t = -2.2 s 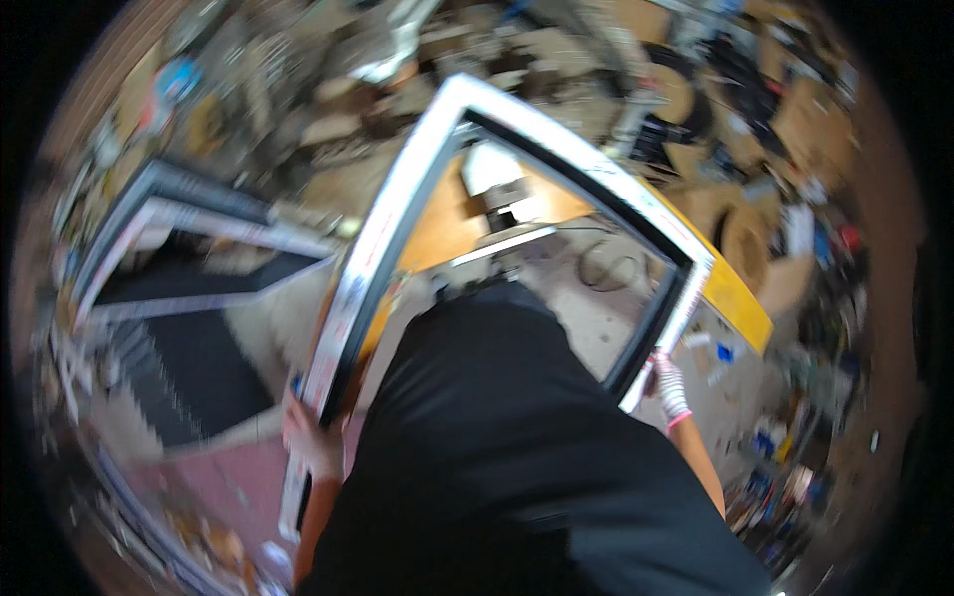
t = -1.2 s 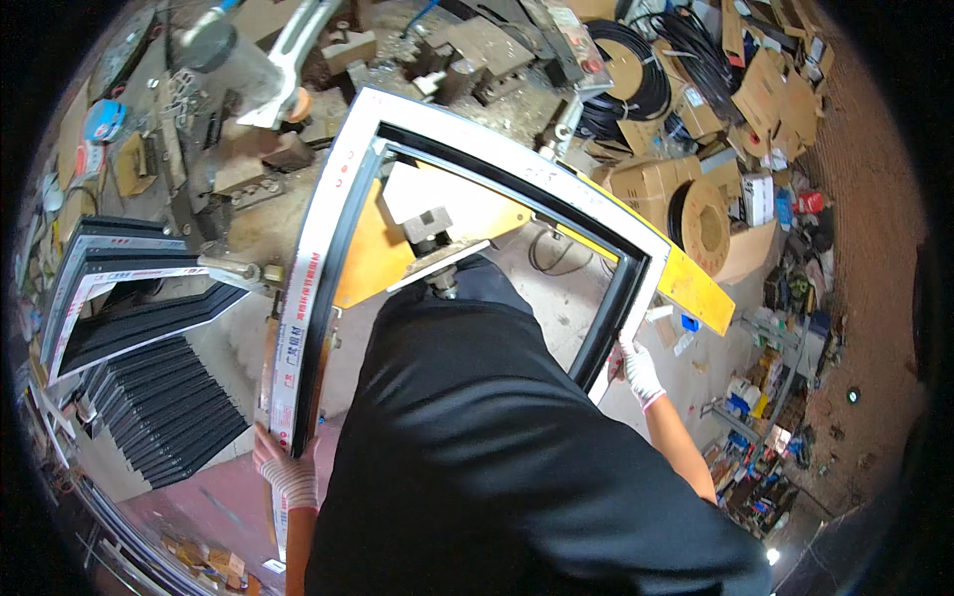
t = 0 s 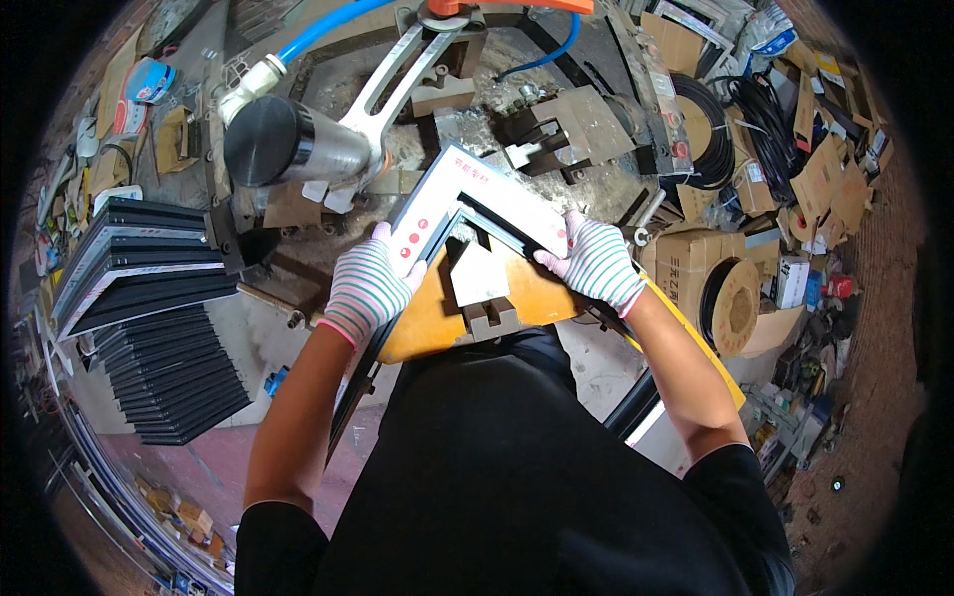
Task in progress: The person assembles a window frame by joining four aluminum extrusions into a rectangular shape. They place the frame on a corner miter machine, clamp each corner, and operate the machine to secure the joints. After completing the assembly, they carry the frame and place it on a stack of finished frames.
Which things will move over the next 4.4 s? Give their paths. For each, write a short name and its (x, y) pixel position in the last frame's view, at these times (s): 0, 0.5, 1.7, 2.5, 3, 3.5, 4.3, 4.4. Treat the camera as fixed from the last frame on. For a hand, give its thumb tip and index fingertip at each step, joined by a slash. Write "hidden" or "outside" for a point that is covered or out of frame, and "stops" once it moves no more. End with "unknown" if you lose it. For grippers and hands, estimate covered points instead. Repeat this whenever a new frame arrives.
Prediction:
aluminum window frame with white film: (480, 188) (482, 185) (496, 198) (495, 200) (495, 197) (474, 185) stops
left hand: (418, 265)/(382, 235) (422, 256)/(388, 229) (416, 280)/(369, 238) (406, 279)/(373, 259) (401, 282)/(367, 255) (399, 279)/(363, 252) (385, 283)/(365, 249) (391, 282)/(364, 252)
right hand: (536, 258)/(574, 233) (537, 252)/(573, 225) (539, 248)/(561, 215) (543, 256)/(567, 221) (543, 255)/(567, 223) (541, 252)/(551, 222) stops

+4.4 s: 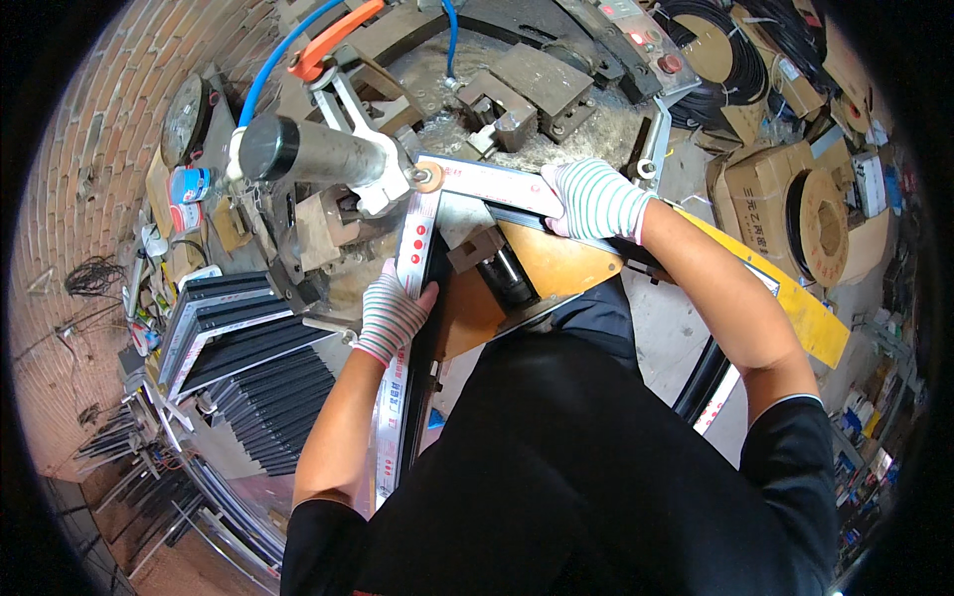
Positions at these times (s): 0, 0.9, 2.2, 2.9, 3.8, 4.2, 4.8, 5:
aluminum window frame with white film: (468, 182) (491, 182) (482, 182) (464, 187) (402, 452) (400, 460) (500, 382) (564, 332)
left hand: (432, 287)/(404, 266) (441, 279)/(409, 265) (415, 256)/(386, 245) (242, 268)/(231, 273) (460, 555)/(468, 563) (447, 561)/(457, 564) (374, 527)/(378, 532) (375, 498)/(366, 508)
right hand: (553, 221)/(556, 188) (560, 222)/(576, 181) (553, 215)/(573, 178) (546, 224)/(561, 193) (562, 159)/(582, 111) (597, 173)/(622, 119) (836, 301)/(844, 300) (841, 357)/(844, 361)

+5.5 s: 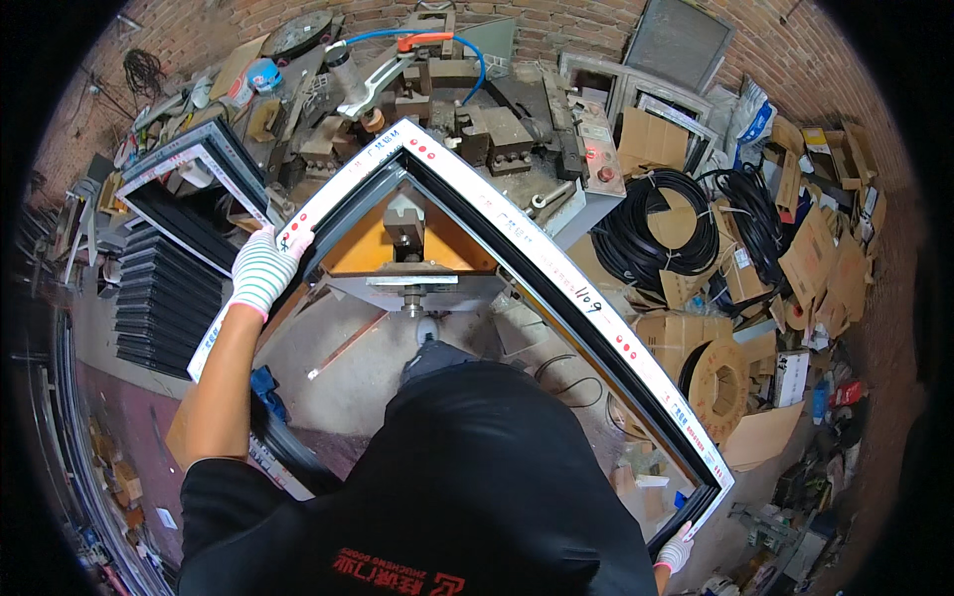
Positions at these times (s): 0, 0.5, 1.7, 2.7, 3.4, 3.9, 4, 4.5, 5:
aluminum window frame with white film: (492, 216) (482, 222) (510, 249) (431, 177) (430, 179) (438, 187) (437, 185) (435, 190) (429, 187)
pneumatic clamp cylinder on swing arm: (359, 89) (359, 89) (359, 89) (359, 89) (362, 83) (388, 86) stops
left hand: (310, 237)/(275, 241) (332, 232)/(300, 229) (296, 290)/(269, 241) (371, 220)/(347, 215) (369, 112)/(377, 87) (369, 124)/(363, 107) (356, 164)/(347, 149) (369, 224)/(353, 210) (359, 225)/(345, 207)
right hand: (691, 521)/(685, 540) (680, 513)/(675, 534) (674, 438)/(699, 435) (459, 226)/(469, 215) (457, 226)/(469, 216) (457, 224)/(468, 210) (457, 223)/(467, 207) (458, 224)/(467, 212) (449, 223)/(455, 212)

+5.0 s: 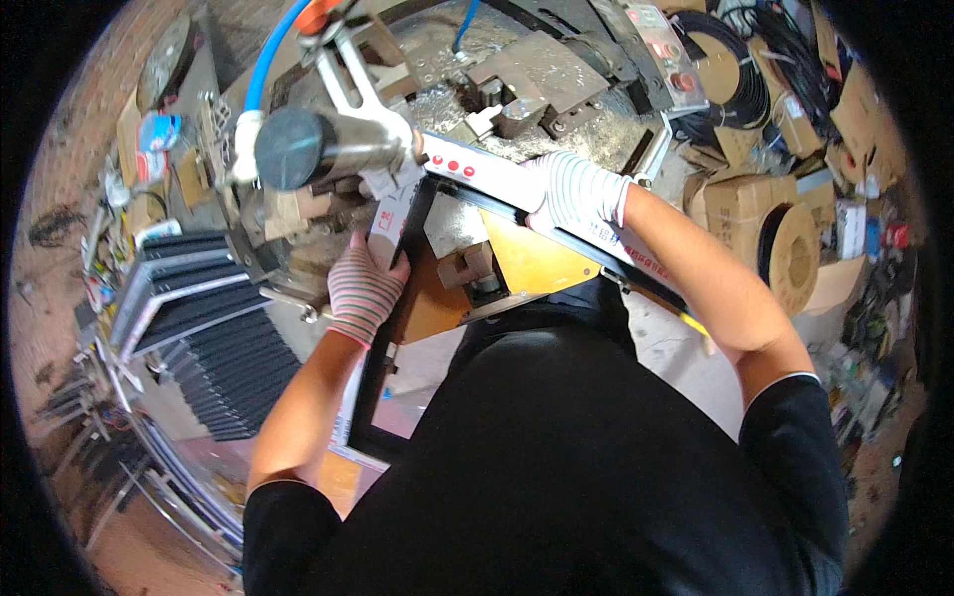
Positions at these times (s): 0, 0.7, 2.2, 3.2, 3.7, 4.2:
left hand: (402, 257)/(369, 240) (395, 252)/(367, 247) (403, 253)/(371, 241) (412, 249)/(383, 232) (410, 238)/(384, 231) (390, 188)/(345, 162)
right hand: (528, 228)/(522, 197) (521, 226)/(519, 198) (522, 225)/(526, 200) (540, 216)/(532, 180) (540, 211)/(536, 175) (573, 226)/(577, 166)

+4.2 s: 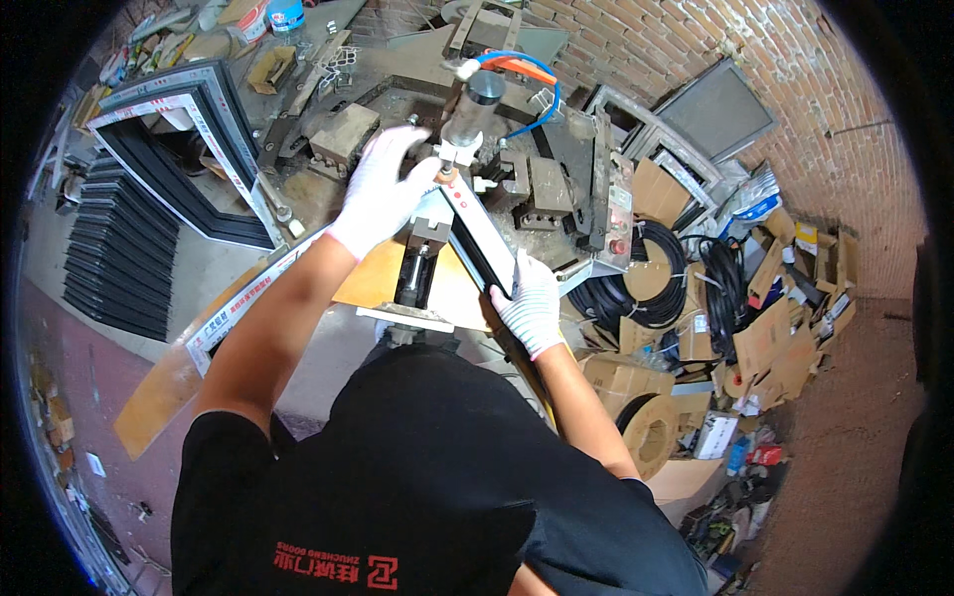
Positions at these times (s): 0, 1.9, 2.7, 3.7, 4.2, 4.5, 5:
aluminum window frame with white film: (467, 216) (460, 173) (467, 232) (481, 242) (453, 191) stops
left hand: (436, 168)/(424, 137) (254, 433)/(254, 451) (252, 299)/(231, 308) (207, 384)/(175, 324) (412, 220)/(391, 196) (415, 219)/(396, 196) (411, 226)/(394, 199)
right hand: (496, 289)/(522, 251) (645, 409)/(625, 430) (518, 480)/(491, 495) (553, 444)/(538, 459) (454, 232)/(487, 225) (445, 220)/(484, 213) (443, 222)/(483, 214)

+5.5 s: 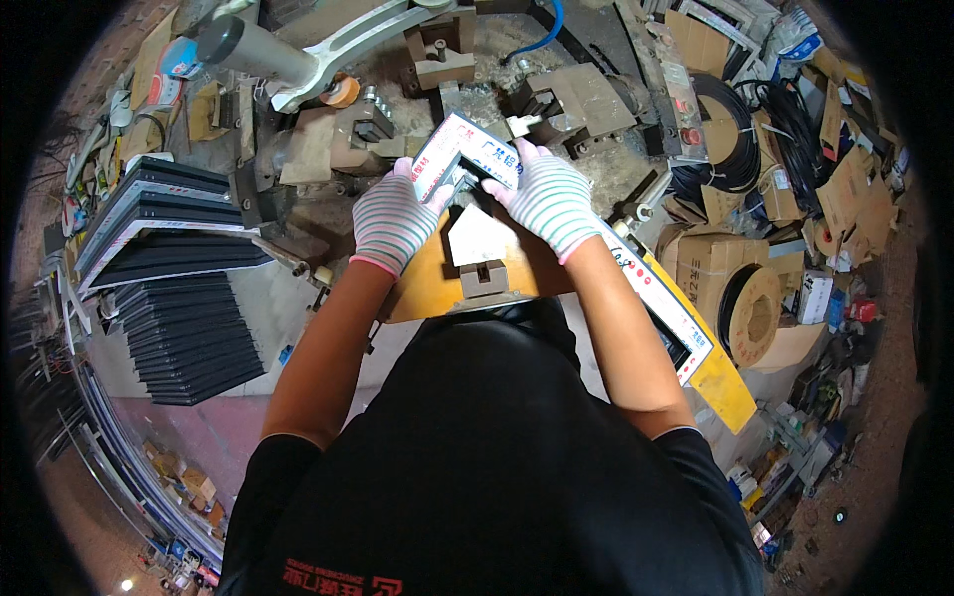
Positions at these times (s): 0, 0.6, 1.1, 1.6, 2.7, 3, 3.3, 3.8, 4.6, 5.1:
aluminum window frame with white film: (470, 145) (484, 154) (500, 163) (497, 165) (481, 169) (463, 156) (455, 155) (463, 156) (473, 151) (475, 150)
pneumatic clamp cylinder on swing arm: (298, 66) (290, 66) (458, 74) (453, 96) stops
left hand: (446, 194)/(409, 178) (284, 36)/(258, 22) (478, 103)/(457, 71) (417, 243)/(374, 225) (400, 247)/(370, 226) (392, 245)/(368, 228) (392, 245)/(365, 228) (394, 241)/(366, 229) (397, 236)/(371, 220) (399, 233)/(373, 219)
right hand: (490, 188)/(522, 145) (531, 214)/(561, 186) (531, 210)/(561, 185) (539, 224)/(568, 191) (541, 225)/(563, 202) (537, 221)/(546, 193) (531, 225)/(539, 190) (534, 220)/(542, 190) stops

